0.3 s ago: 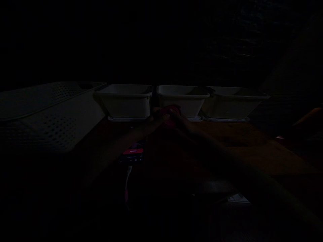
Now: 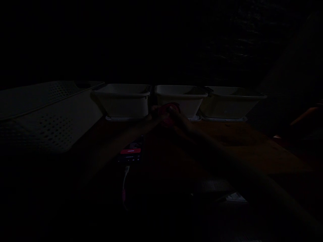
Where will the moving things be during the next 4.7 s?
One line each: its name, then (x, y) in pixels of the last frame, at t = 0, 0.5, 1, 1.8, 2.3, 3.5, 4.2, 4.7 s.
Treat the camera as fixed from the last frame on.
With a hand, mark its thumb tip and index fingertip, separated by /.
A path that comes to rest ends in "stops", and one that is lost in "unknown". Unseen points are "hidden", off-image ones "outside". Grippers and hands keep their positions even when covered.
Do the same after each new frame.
left hand: (168, 114)/(163, 108) (168, 118)/(162, 107) (166, 118)/(162, 108) (166, 119)/(162, 107) (167, 118)/(161, 109) (163, 104)/(168, 104) (168, 115)/(163, 104) (167, 117)/(164, 108)

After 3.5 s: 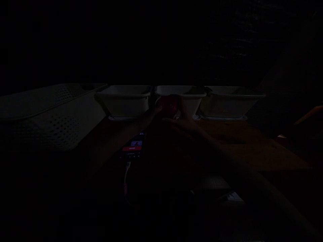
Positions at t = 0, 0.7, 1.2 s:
small red container: (168, 107) (165, 111) (165, 115)
left hand: (162, 104)/(167, 104) (166, 114)/(163, 104) (166, 117)/(164, 108)

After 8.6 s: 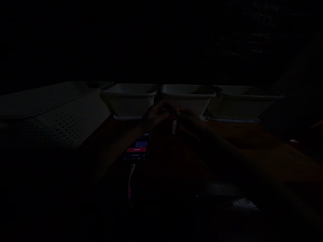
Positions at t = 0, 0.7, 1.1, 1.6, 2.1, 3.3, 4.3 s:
left hand: (170, 114)/(172, 109) (171, 115)/(174, 110) (169, 114)/(173, 111) (169, 116)/(175, 113) (169, 117)/(175, 115) stops

